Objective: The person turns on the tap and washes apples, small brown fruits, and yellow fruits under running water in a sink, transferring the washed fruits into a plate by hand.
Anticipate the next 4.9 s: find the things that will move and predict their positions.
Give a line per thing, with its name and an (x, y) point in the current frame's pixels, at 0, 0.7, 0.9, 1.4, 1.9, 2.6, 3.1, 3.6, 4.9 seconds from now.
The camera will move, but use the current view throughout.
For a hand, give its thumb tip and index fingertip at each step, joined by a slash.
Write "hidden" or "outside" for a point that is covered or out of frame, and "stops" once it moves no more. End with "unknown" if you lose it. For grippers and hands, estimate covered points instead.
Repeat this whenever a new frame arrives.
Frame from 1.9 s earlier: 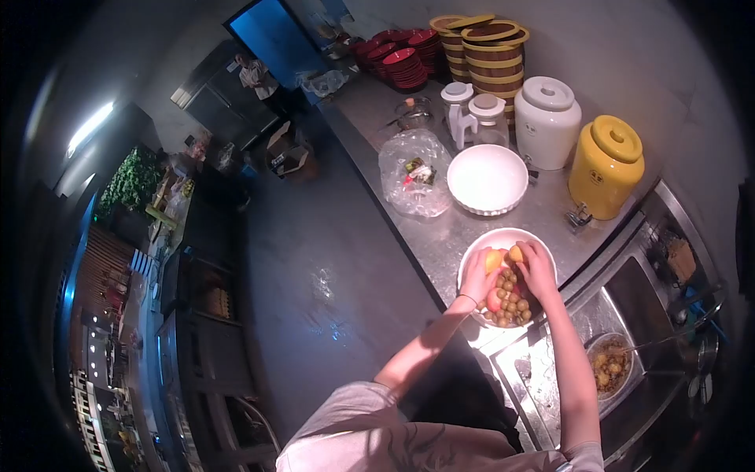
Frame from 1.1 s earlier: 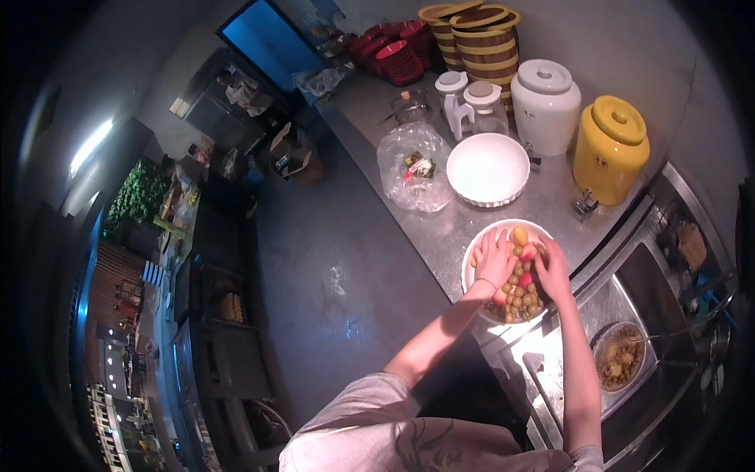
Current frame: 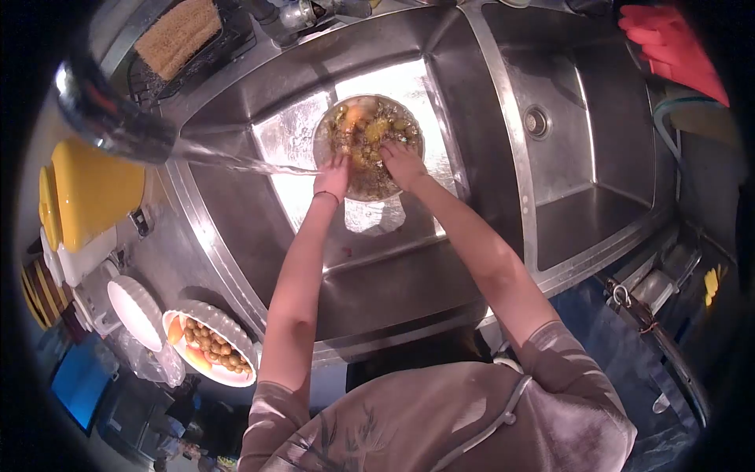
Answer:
yellow mango: hidden (357, 158) (345, 152) (298, 236) (281, 224) (295, 205) (214, 380) (215, 373) (215, 373)
yellow mango: (376, 130) (380, 150) (381, 150) (300, 175) (302, 156) (392, 164) (209, 363) (227, 375) (227, 375)
yellow mango: hidden hidden hidden hidden hidden hidden hidden (306, 194) (371, 114)
yellow mango: hidden hidden hidden hidden hidden hidden hidden (330, 207) (388, 136)
left hand: (344, 172)/(347, 154) (364, 165)/(345, 147) (360, 159)/(338, 144) (270, 227)/(284, 228) (274, 229)/(269, 217) (304, 230)/(270, 213) (212, 393)/(204, 393) (240, 373)/(218, 370) (362, 125)/(354, 112)
right hand: (395, 166)/(384, 149) (390, 167)/(388, 136) (390, 158)/(383, 140) (294, 159)/(289, 167) (296, 142)/(284, 149) (370, 185)/(378, 153) (213, 388)/(191, 375) (309, 288)/(301, 282) (387, 143)/(393, 127)

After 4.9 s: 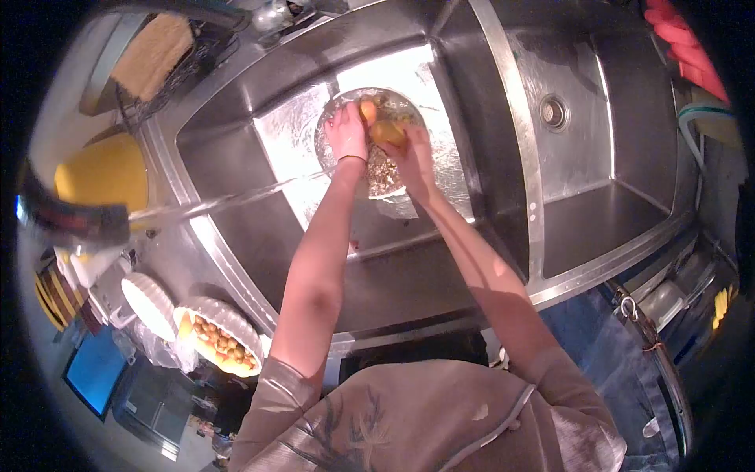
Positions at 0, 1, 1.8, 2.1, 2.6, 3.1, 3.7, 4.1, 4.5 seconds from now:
yellow mango: (368, 112) (247, 270) (284, 194) (253, 242) (215, 402) (196, 400) hidden hidden hidden
yellow mango: (388, 133) (282, 185) (352, 158) (293, 174) (309, 188) (207, 364) (213, 359) stops
left hand: (363, 120)/(354, 106) (238, 228)/(250, 213) (271, 164)/(296, 151) (278, 217)/(265, 199) (230, 364)/(218, 354) (213, 367)/(197, 366) (146, 323)/(150, 311) (191, 290)/(181, 278) (337, 227)/(331, 214)
right hand: (388, 141)/(394, 124) (265, 167)/(257, 178) (337, 144)/(326, 154) (264, 178)/(264, 159) (292, 213)/(288, 189) (218, 370)/(195, 367) (373, 286)/(362, 271) (410, 236)/(407, 224) (416, 173)/(419, 166)

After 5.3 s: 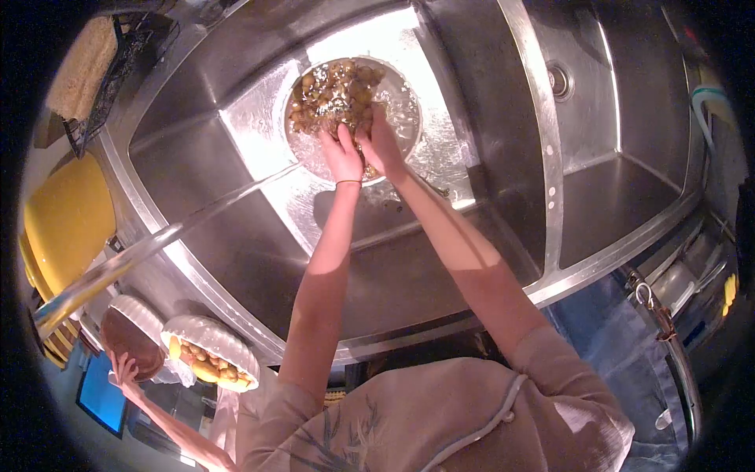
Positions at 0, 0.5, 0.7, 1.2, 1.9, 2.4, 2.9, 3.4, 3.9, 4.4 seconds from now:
handful of small brown fruits: hidden hidden hidden (349, 119) (348, 115) (344, 116) (343, 115) (365, 184) (211, 370) (193, 384)
left hand: (344, 127)/(330, 123) (312, 124)/(290, 116) (310, 114)/(304, 109) (325, 109)/(326, 97) (325, 120)/(313, 106) (318, 119)/(318, 107) (312, 114)/(328, 94) (317, 224)/(326, 182) (202, 408)/(192, 394) (191, 408)/(181, 394)
right hand: (357, 126)/(369, 99) (359, 97)/(370, 75) (358, 88)/(357, 83) (361, 100)/(355, 94) (374, 102)/(373, 90) (361, 97)/(359, 92) (352, 103)/(349, 98) (376, 198)/(364, 171) (206, 396)/(199, 382) (189, 405)/(184, 399)

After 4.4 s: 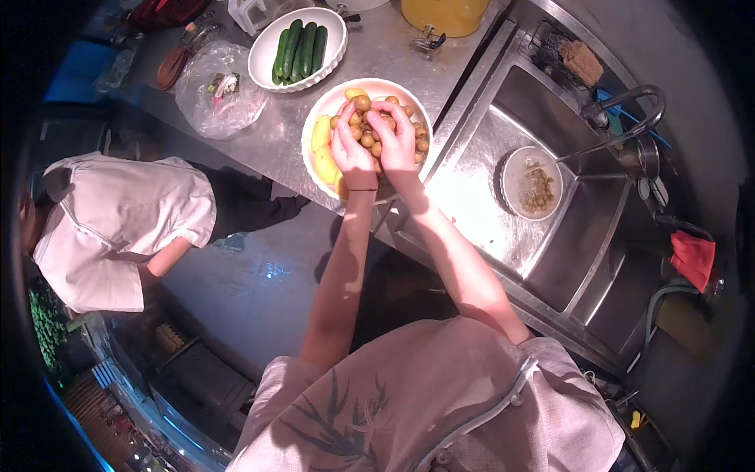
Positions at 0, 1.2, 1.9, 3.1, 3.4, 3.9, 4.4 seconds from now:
handful of small brown fruits: (366, 124) (377, 107) stops
handful of small brown fruits: (538, 189) (538, 189) (538, 189) (532, 191) (531, 193) (543, 185) (577, 197)
left hand: (337, 120)/(353, 104) (334, 100)/(333, 102) (538, 149)/(543, 137) (531, 173)/(526, 175) (532, 183)/(524, 179) (536, 175)/(539, 180) (573, 185)/(574, 184)
right hand: (370, 116)/(372, 109) (419, 110)/(419, 102) (513, 157)/(515, 150) (543, 186)/(535, 182) (539, 186)/(535, 187) (546, 185)/(541, 181) (580, 194)/(574, 186)

